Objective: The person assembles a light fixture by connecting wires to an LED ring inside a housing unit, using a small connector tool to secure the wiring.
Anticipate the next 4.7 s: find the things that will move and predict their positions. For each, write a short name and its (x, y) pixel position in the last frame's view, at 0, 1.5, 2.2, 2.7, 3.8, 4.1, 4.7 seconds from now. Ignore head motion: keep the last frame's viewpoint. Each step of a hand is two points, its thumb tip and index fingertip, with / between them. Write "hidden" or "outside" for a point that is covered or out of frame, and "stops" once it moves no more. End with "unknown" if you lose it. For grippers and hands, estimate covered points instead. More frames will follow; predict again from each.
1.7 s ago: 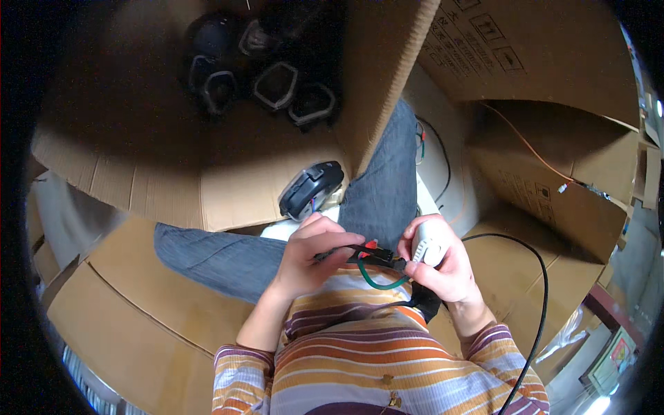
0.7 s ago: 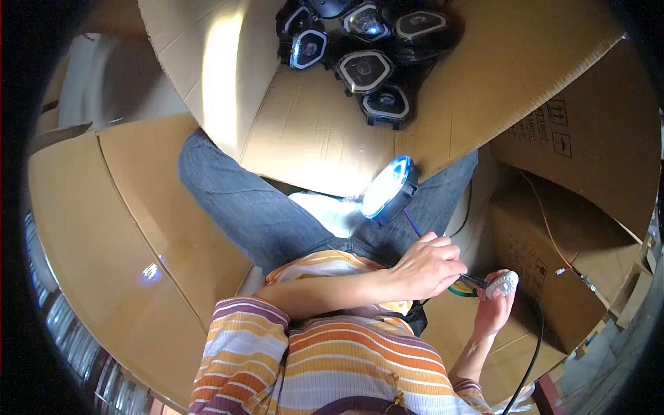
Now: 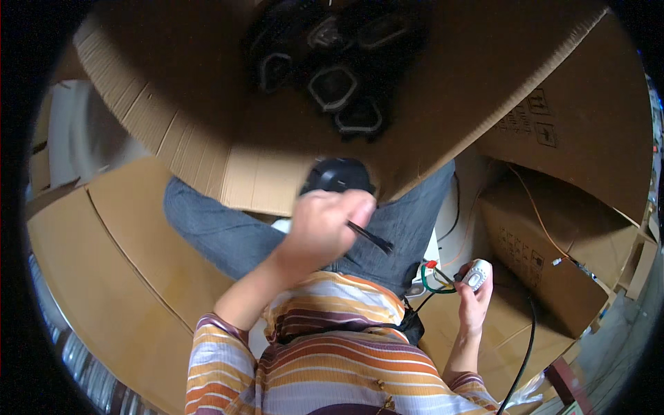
white handheld tester with connector and wires: (476, 275) (437, 254) (435, 256) (430, 280) (445, 310) (466, 309) (478, 288)
bunch of black LED lamp housings with wires: (337, 181) (313, 97) (330, 128) (276, 169) (347, 235) (342, 231) (336, 226)
left hand: (373, 214)/(373, 213) (364, 90)/(368, 90) (339, 151)/(348, 139) (292, 196)/(306, 182) (388, 328)/(396, 325) (413, 325)/(416, 322) (372, 301)/(381, 289)
right hand: (459, 286)/(468, 267) (432, 270)/(439, 262) (425, 274)/(430, 251) (419, 296)/(419, 269) (431, 328)/(434, 299) (452, 324)/(456, 297) (456, 304)/(465, 281)

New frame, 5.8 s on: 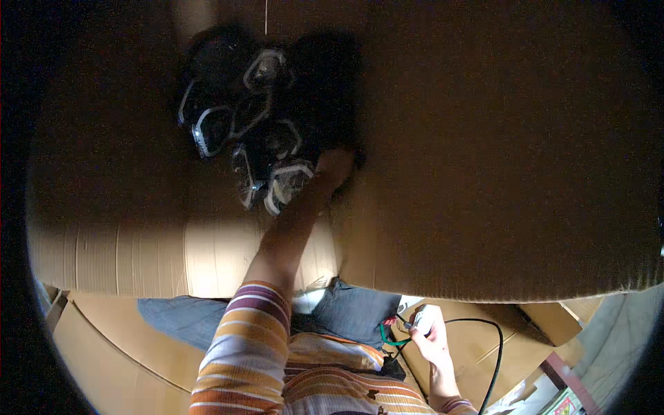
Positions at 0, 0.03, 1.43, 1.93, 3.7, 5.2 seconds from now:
white handheld tester with connector and wires: (422, 322) (422, 322) (392, 388) (403, 382) hidden (402, 372)
bunch of black LED lamp housings with wires: (272, 182) (270, 182) (324, 337) (315, 326) (241, 189) (316, 304)
left hand: (345, 164)/(343, 167) (343, 166)/(342, 167) (339, 400)/(370, 391) (358, 395)/(362, 392) (310, 103)/(307, 99) (341, 379)/(374, 370)
right hand: (413, 330)/(420, 316) (412, 331)/(419, 317) (386, 398)/(381, 382) (395, 392)/(392, 378) (448, 312)/(437, 306) (390, 385)/(393, 364)

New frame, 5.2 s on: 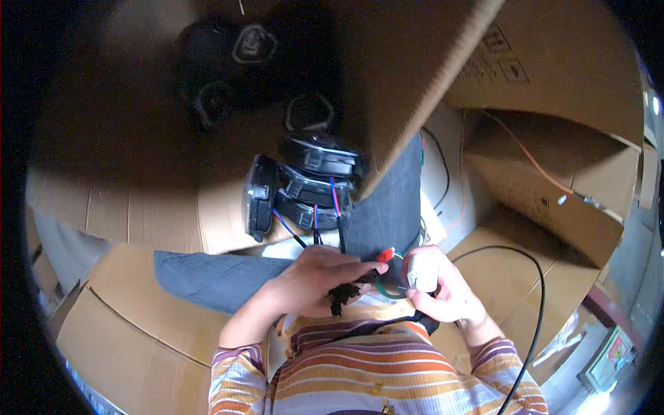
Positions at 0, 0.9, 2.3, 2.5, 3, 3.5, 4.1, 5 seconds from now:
white handheld tester with connector and wires: (421, 274) (410, 288) (442, 246) (446, 237) (448, 233) (442, 223) (432, 209) (418, 255)
bunch of black LED lamp housings with wires: (304, 187) (330, 200) (283, 158) (267, 150) (287, 145) (277, 145) (279, 110) (292, 171)
left hand: (349, 294)/(383, 266) (352, 315)/(384, 291) (241, 146)/(273, 144) (283, 76)/(292, 86) (314, 80)/(312, 79) (315, 94)/(315, 91) (307, 76)/(295, 71) (337, 232)/(344, 217)
right hand: (410, 295)/(407, 263) (414, 304)/(396, 272) (438, 254)/(432, 241) (444, 243)/(437, 231) (445, 233)/(440, 241) (434, 210)/(427, 220) (432, 213)/(425, 214) (411, 275)/(409, 248)

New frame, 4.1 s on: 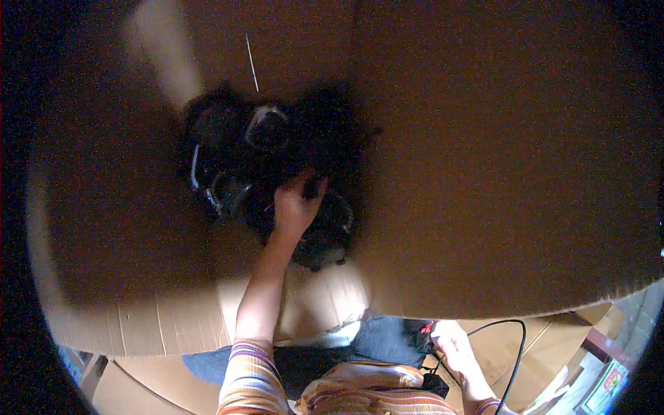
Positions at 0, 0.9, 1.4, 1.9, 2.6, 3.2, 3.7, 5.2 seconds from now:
white handheld tester with connector and wires: (440, 334) (422, 373) (420, 386) (412, 385) (414, 386) (419, 385) (415, 384) (421, 383)
bunch of black LED lamp housings with wires: (294, 223) (314, 317) (332, 341) (338, 343) (341, 341) (344, 340) (344, 341) (351, 345)
left hand: (324, 182)/(310, 173) (354, 361)/(361, 357) (368, 389)/(381, 383) (366, 391)/(378, 382) (368, 392)/(383, 385) (366, 389)/(384, 384) (366, 390)/(383, 385) (377, 406)/(391, 398)
right hand: (439, 339)/(433, 338) (413, 385)/(415, 368) (405, 401)/(408, 381) (401, 399)/(406, 376) (403, 399)/(405, 381) (406, 400)/(410, 379) (404, 398)/(408, 379) (407, 401)/(408, 385)

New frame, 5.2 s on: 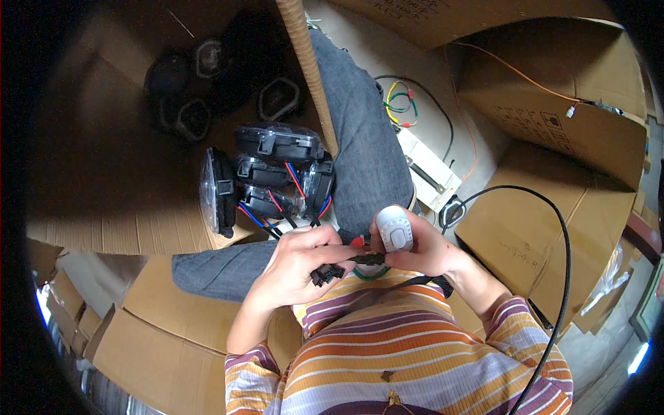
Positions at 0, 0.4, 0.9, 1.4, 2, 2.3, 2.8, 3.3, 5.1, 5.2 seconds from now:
white handheld tester with connector and wires: (394, 229) (398, 226) (404, 238) (412, 227) (424, 242) (433, 251) (438, 264) (425, 260) (392, 286) (392, 281)
bunch of black LED lamp housings with wires: (268, 174) (266, 177) (266, 180) (265, 183) (271, 209) (269, 214) (265, 213) (263, 211) (273, 216) (274, 214)
left hand: (342, 275)/(354, 256) (346, 275)/(355, 260) (349, 273)/(361, 255) (362, 269)/(369, 256) (377, 283)/(386, 268) (378, 290)/(387, 278) (376, 291)/(381, 279) (369, 295)/(371, 282) (360, 305)/(365, 298) (360, 305)/(362, 298)
right hand: (385, 264)/(374, 232) (389, 267)/(375, 230) (398, 264)/(387, 226) (402, 268)/(386, 227) (420, 280)/(401, 240) (418, 287)/(408, 249) (428, 286)/(418, 254) (416, 288)/(405, 252) (393, 297)/(379, 274) (393, 296)/(380, 271)

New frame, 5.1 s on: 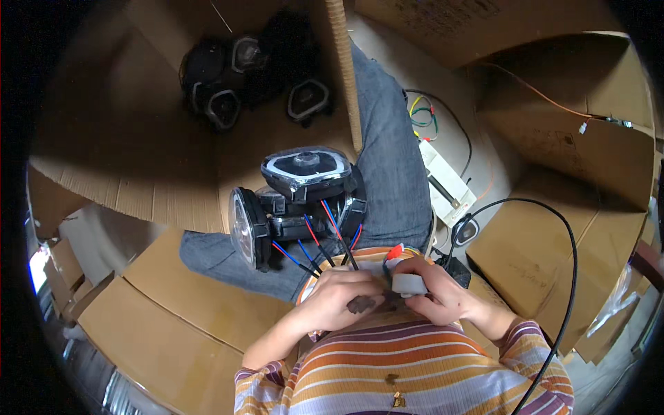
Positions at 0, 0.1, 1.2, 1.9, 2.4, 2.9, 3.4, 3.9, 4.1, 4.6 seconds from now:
white handheld tester with connector and wires: (409, 284) (409, 279) (398, 271) (395, 267) (426, 243) (386, 279) (387, 287) (381, 281) (381, 279) (380, 288)
bunch of black LED lamp housings with wires: (297, 205) (298, 204) (309, 198) (309, 199) (305, 195) (308, 193) (306, 193) stops
left hand: (374, 303)/(379, 296) (374, 302)/(377, 295) (355, 296)/(364, 291) (348, 296)/(360, 291) (364, 286)/(366, 281) (355, 305)/(358, 292) (361, 308)/(358, 296) (357, 306)/(356, 296) (358, 306)/(356, 296) (354, 311)/(355, 301)
right hand: (409, 296)/(397, 271) (409, 294)/(398, 268) (399, 299)/(381, 261) (388, 302)/(374, 253) (404, 279)/(404, 232) (381, 310)/(370, 265) (383, 311)/(372, 270) (383, 308)/(364, 271) (382, 307)/(363, 268) (380, 318)/(363, 278)

